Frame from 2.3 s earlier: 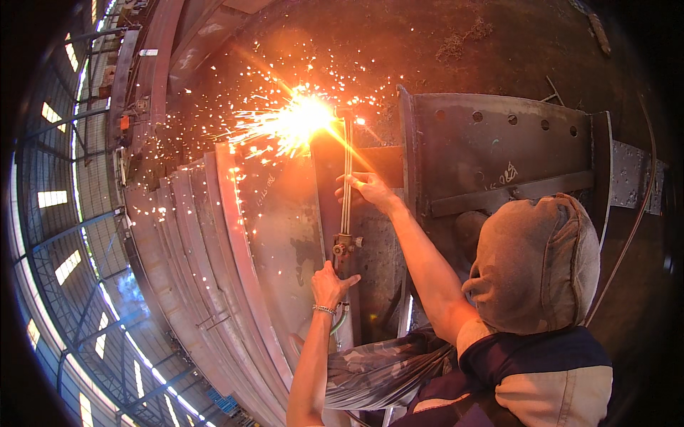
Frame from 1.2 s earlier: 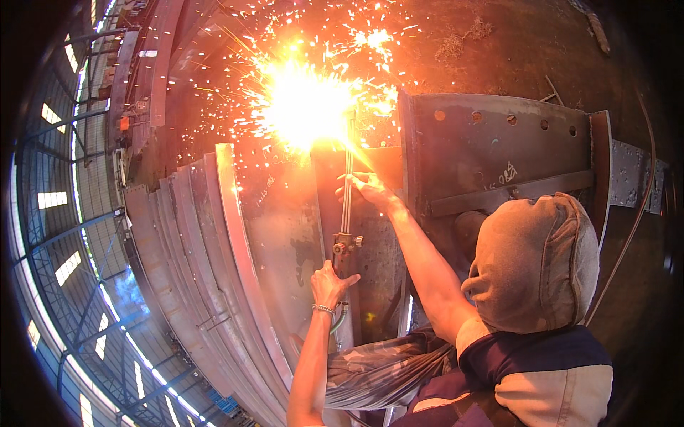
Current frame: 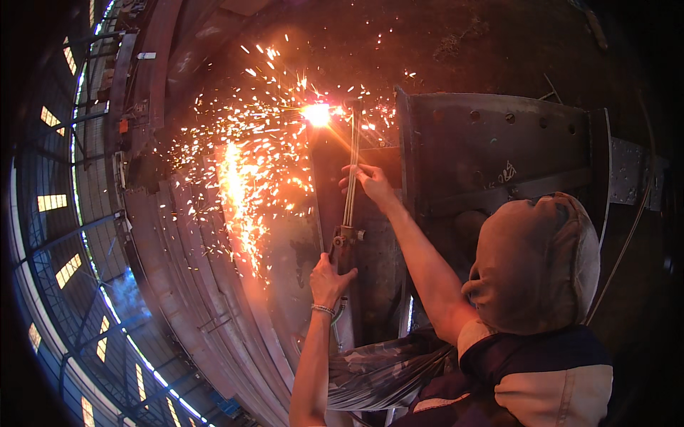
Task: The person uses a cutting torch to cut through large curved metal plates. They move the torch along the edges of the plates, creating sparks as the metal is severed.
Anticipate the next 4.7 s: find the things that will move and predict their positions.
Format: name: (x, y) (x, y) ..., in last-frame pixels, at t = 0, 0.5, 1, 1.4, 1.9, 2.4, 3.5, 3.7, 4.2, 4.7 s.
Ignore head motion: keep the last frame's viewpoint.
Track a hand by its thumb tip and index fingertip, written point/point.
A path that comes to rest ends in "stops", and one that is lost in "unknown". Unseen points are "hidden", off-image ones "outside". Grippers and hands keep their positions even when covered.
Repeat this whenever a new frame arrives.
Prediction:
gas cutting torch: (348, 208) (329, 193) (221, 212) (178, 239) (197, 216) (210, 199) (216, 352) (218, 366) (208, 332) (183, 336)
flat steel guide bar with handle: (511, 190) (511, 190) (511, 190) (511, 190) (511, 190) (511, 190) (518, 197) (519, 198) (432, 218) (308, 200)
red and green gas hose: (338, 315) (292, 328) (288, 337) (286, 337) (283, 327) (253, 329) outside outside outside outside
left hand: (354, 270)/(331, 263) (325, 261)/(305, 249) (240, 282)/(224, 272) (220, 295)/(202, 291) (227, 272)/(212, 268) (239, 252)/(221, 251) (250, 424)/(236, 415) outside/(231, 425) (226, 408)/(215, 399) (198, 395)/(191, 389)
right hand: (352, 167)/(342, 170) (336, 145)/(324, 149) (275, 171)/(265, 167) (257, 207)/(249, 212) (262, 201)/(254, 208) (262, 228)/(265, 230) (553, 223)/(563, 226) (560, 228)/(577, 247) (443, 246)/(475, 247) (257, 265)/(266, 260)

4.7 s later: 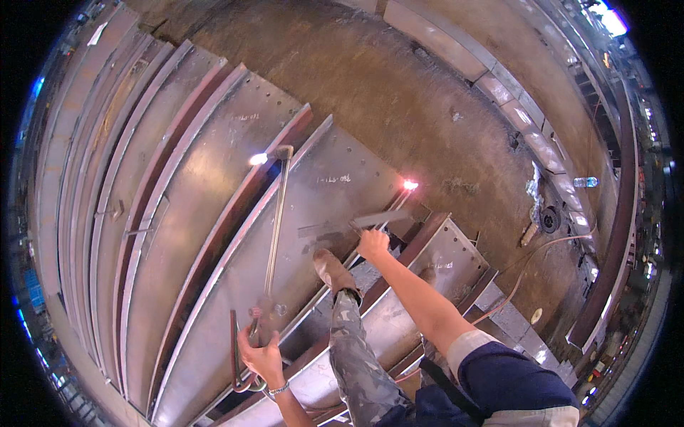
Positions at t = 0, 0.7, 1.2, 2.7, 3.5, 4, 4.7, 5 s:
gas cutting torch: (271, 267) (401, 245) (514, 249) (277, 60) (337, 90) (291, 87) (238, 109) (232, 101)
flat steel guide bar with handle: (379, 219) (329, 206) stops
red and green gas hose: (237, 379) (312, 404) (328, 373) (219, 290) (241, 239) (238, 245) (221, 227) (216, 229)
left hand: (276, 334)/(250, 327) (377, 319)/(357, 305) (470, 282)/(471, 261) (306, 379)/(311, 379) (218, 350)/(227, 355) (139, 278)/(148, 282) (149, 243)/(149, 244) (165, 253)/(164, 255)
right hand: (364, 243)/(366, 242) (387, 323)/(376, 290) (464, 261)/(451, 249) (267, 131)/(263, 123) (332, 143)/(337, 140) (295, 140)/(303, 121) (236, 151)/(245, 134) (229, 150)/(237, 134)

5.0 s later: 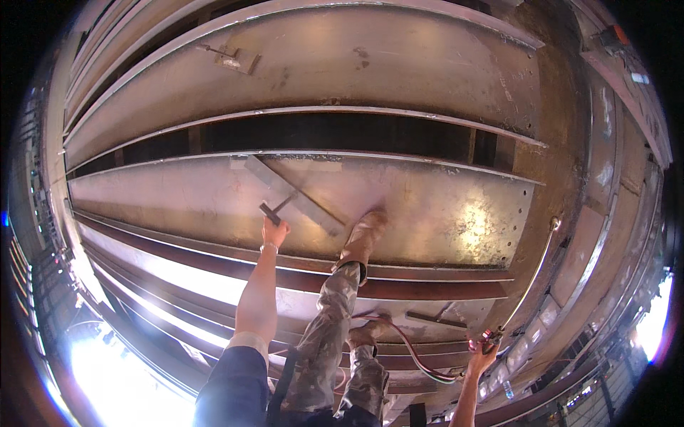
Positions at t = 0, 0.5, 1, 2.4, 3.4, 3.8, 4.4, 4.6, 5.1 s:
gas cutting torch: (522, 299) (520, 287) (503, 289) (460, 304) (459, 295) (463, 308) (470, 311) (471, 307) (488, 312)
flat steel guide bar with T-handle: (295, 195) (296, 210) (300, 206) (307, 211) (321, 224) stops
red and green gas hose: (401, 333) (402, 343) (403, 343) (400, 348) (437, 372) (450, 372) (447, 371) (449, 369) (440, 381)
left hand: (282, 220)/(277, 217) (294, 252)/(278, 240) (296, 245)/(281, 235) (282, 226)/(281, 229) (279, 282)/(278, 283) (322, 292)/(319, 291) (355, 291)/(349, 287) (338, 293)/(333, 292) (311, 254)/(308, 253)
right hand: (481, 340)/(494, 333) (480, 336)/(494, 325) (471, 334)/(488, 325) (446, 351)/(461, 342) (453, 330)/(462, 321) (454, 338)/(461, 331) (458, 336)/(462, 331) (459, 333)/(464, 328) (462, 341)/(471, 339)

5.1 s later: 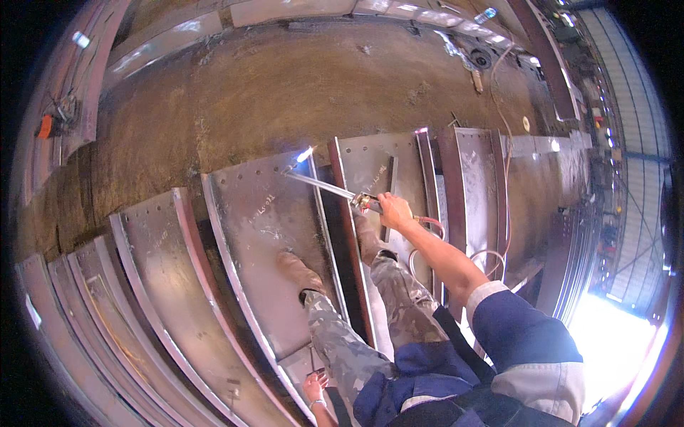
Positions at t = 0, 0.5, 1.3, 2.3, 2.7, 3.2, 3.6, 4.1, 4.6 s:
gas cutting torch: (344, 193) (357, 183) (344, 131) (370, 180) (344, 183) (342, 189) (341, 190) (339, 191) (344, 182)
red and green gas hose: (438, 227) (422, 265) (408, 242) (398, 275) (392, 288) (390, 288) (390, 284) (395, 291) (397, 297)
left hand: (313, 374)/(315, 372) (240, 354)/(244, 352) (244, 195)/(249, 197) (358, 157)/(357, 165) (342, 166)/(347, 172) (340, 176)/(345, 182) (339, 176)/(343, 181) (341, 179)/(337, 181) (334, 157)/(348, 167)
right hand: (384, 214)/(382, 201) (385, 226)/(388, 207) (349, 181)/(364, 167) (370, 222)/(379, 211) (350, 221)/(359, 210) (345, 230)/(357, 217) (343, 233)/(356, 220) (342, 228)/(355, 220) (346, 225)/(359, 215)

